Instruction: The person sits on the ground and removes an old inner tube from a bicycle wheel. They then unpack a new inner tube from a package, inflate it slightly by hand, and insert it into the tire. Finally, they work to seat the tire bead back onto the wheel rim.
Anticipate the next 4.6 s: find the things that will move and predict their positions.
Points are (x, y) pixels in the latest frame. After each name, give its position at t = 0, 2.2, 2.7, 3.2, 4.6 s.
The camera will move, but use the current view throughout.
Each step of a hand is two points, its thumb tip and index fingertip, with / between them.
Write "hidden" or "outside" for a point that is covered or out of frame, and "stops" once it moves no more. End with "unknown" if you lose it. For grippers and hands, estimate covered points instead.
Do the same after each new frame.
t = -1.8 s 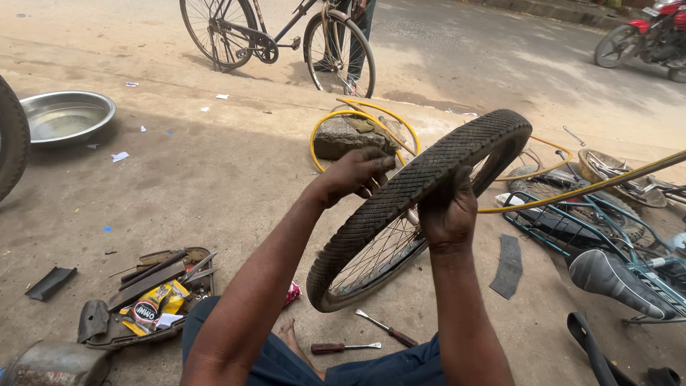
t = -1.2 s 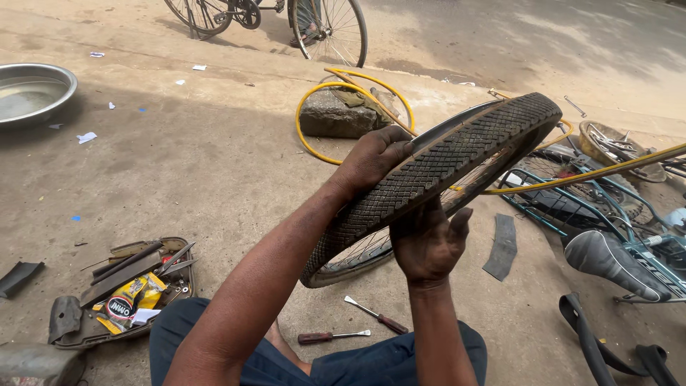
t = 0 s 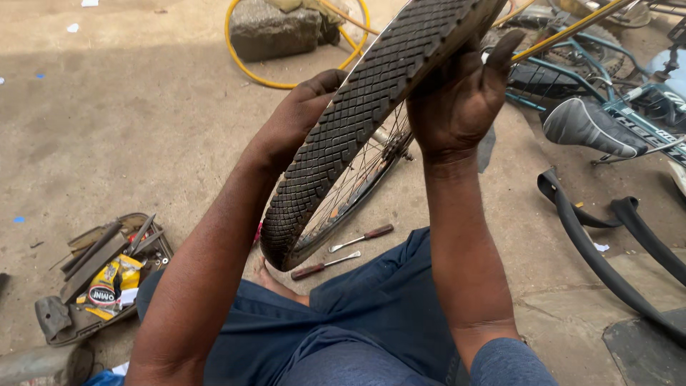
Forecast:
bicycle wheel with tire: (381, 123) (358, 122) (375, 140) (311, 146) (397, 117)
right hand: (521, 41)/(456, 27) (294, 250)/(298, 211) (339, 228)/(343, 216) (339, 199)/(339, 198) (326, 122)/(309, 109)

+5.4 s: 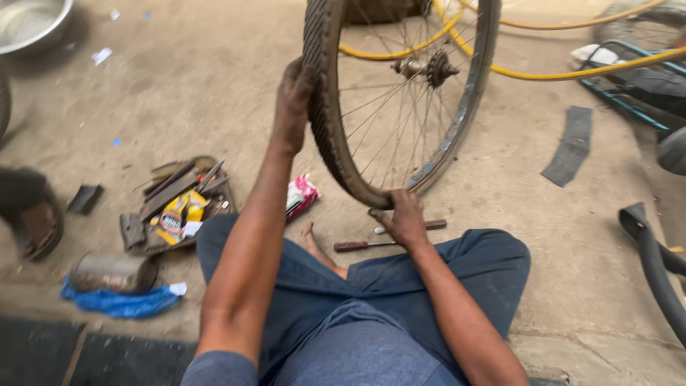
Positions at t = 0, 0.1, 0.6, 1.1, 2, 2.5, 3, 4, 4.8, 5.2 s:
bicycle wheel with tire: (416, 71) (385, 78) (340, 124) (357, 123) stops
pink and white plastic package: (299, 198) (299, 198) (299, 198) (296, 195) (313, 211) (320, 223) (334, 247) (372, 242) (365, 230) (366, 241)
left hand: (313, 69)/(311, 56) (303, 89)/(303, 85) (262, 173)/(271, 176) (284, 188)/(279, 185) (311, 216)/(301, 207) (310, 232)/(307, 221) (324, 253)/(331, 230) (348, 240)/(369, 206) (386, 251)/(359, 215) (379, 239)/(368, 223)
right hand: (370, 212)/(385, 195) (376, 205)/(386, 193) (436, 183)/(434, 181) (448, 197)/(448, 196) (431, 210)/(432, 210) unknown

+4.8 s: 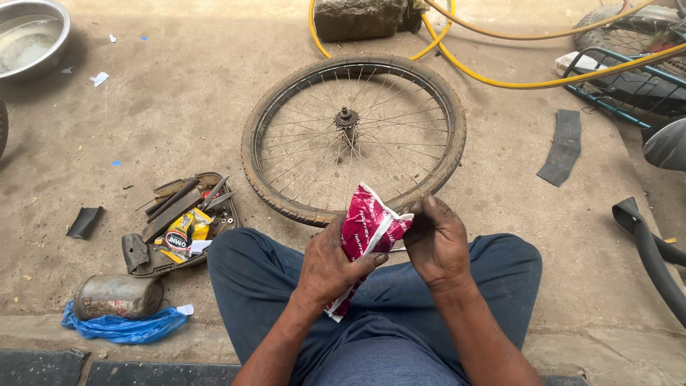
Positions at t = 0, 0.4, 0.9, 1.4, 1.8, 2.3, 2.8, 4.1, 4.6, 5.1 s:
pink and white plastic package: (367, 238) (368, 249) (383, 255) (391, 241) (391, 243) (384, 236) (400, 271) (385, 240) (382, 227) (400, 237)
left hand: (389, 259)/(360, 224) (381, 247)/(369, 231) (369, 221)/(379, 229) (407, 259)/(385, 234) (384, 233)/(382, 231) (385, 245)/(384, 238) (396, 258)/(393, 246) (382, 229)/(382, 225) (388, 236)/(385, 235) (375, 238)/(377, 236)
right hand: (427, 200)/(415, 203) (398, 228)/(391, 220) (416, 221)/(407, 222) (419, 225)/(415, 226) (417, 228)/(413, 226) (395, 245)/(396, 239) (409, 241)/(402, 242) (392, 229)/(390, 226) (394, 235)/(394, 236) (426, 228)/(422, 227)

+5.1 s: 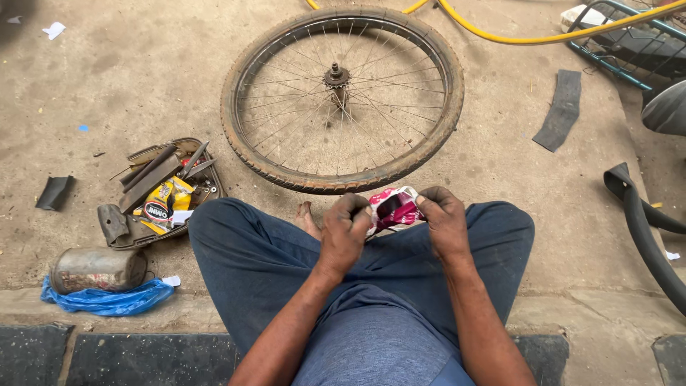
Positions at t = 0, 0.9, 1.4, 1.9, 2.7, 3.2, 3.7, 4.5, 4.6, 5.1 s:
pink and white plastic package: (393, 209) (390, 202) (384, 205) (359, 215) (347, 221) (386, 227) (399, 187) (450, 37) stops
new black inner tube with yellow lettering: (390, 206) (393, 208) (383, 216) (360, 230) (372, 200) (655, 220) (463, 220) (382, 188) (389, 196) (360, 184)
left hand: (367, 211)/(369, 209) (368, 210)/(373, 211) (359, 212)/(347, 194) (342, 210)/(346, 208) (336, 217)/(332, 214) (375, 190)/(376, 181) (405, 229)/(440, 230) (303, 200)/(298, 178) (311, 218)/(312, 194) (309, 170)/(343, 161)
right hand: (421, 199)/(416, 197) (401, 198)/(418, 176) (404, 203)/(399, 193) (379, 226)/(370, 214) (359, 212)/(365, 197) outside (516, 177)/(480, 171) (465, 186)/(470, 167) (478, 190)/(477, 174) (388, 251)/(373, 228)

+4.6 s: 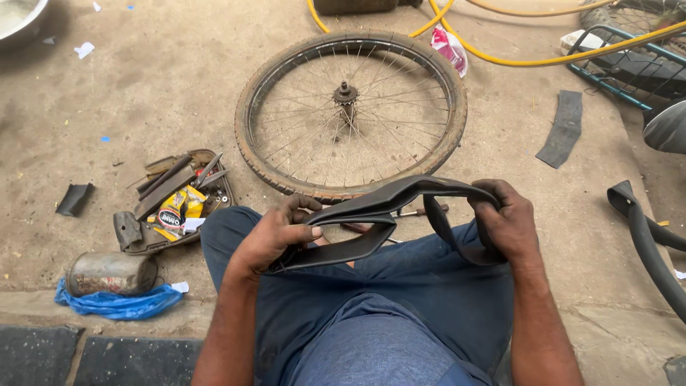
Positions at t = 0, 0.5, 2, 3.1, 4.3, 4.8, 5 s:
new black inner tube with yellow lettering: (388, 206) (360, 194) (361, 128) (347, 149) stops
left hand: (312, 224)/(313, 202) (311, 178)/(344, 171) (201, 261)/(222, 216) (355, 229)/(341, 235) (348, 228)/(341, 233) (344, 222)/(339, 228) (336, 222)/(336, 224)
right hand: (475, 202)/(474, 187) (386, 259)/(373, 238) (496, 26)/(502, 9) (355, 243)/(352, 242) (352, 246)/(350, 242) (354, 240)/(346, 240) (349, 237)/(343, 237)

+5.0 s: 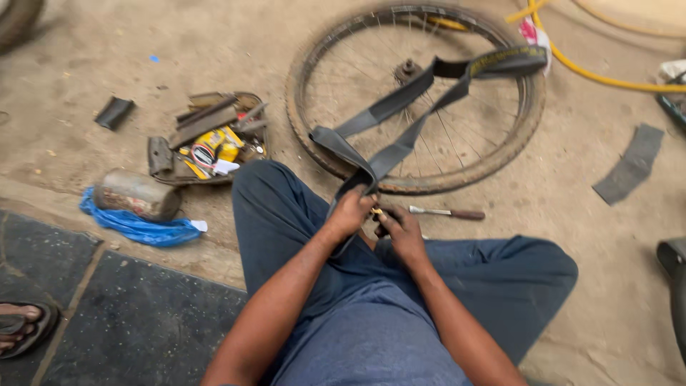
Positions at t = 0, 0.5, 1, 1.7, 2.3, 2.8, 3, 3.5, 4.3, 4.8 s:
new black inner tube with yellow lettering: (402, 123) (397, 118) (401, 117) (400, 115) (391, 110) (396, 109) (393, 111) (394, 110) (395, 110) (401, 108)
left hand: (373, 193)/(371, 195) (374, 189)/(376, 186) (374, 189)/(373, 186) (376, 189)/(377, 187) (377, 188)/(381, 188) (386, 186)/(385, 201) (386, 187)/(384, 191) (386, 187)/(384, 189) (385, 190)/(380, 197) (387, 191)/(379, 195)
right hand: (382, 212)/(375, 210) (388, 202)/(378, 207) (386, 204)/(381, 199) (387, 195)/(375, 205) (404, 211)/(394, 212) (405, 194)/(390, 207) (397, 195)/(386, 207) (400, 194)/(384, 204) (380, 209)/(376, 217) (381, 210)/(378, 213)

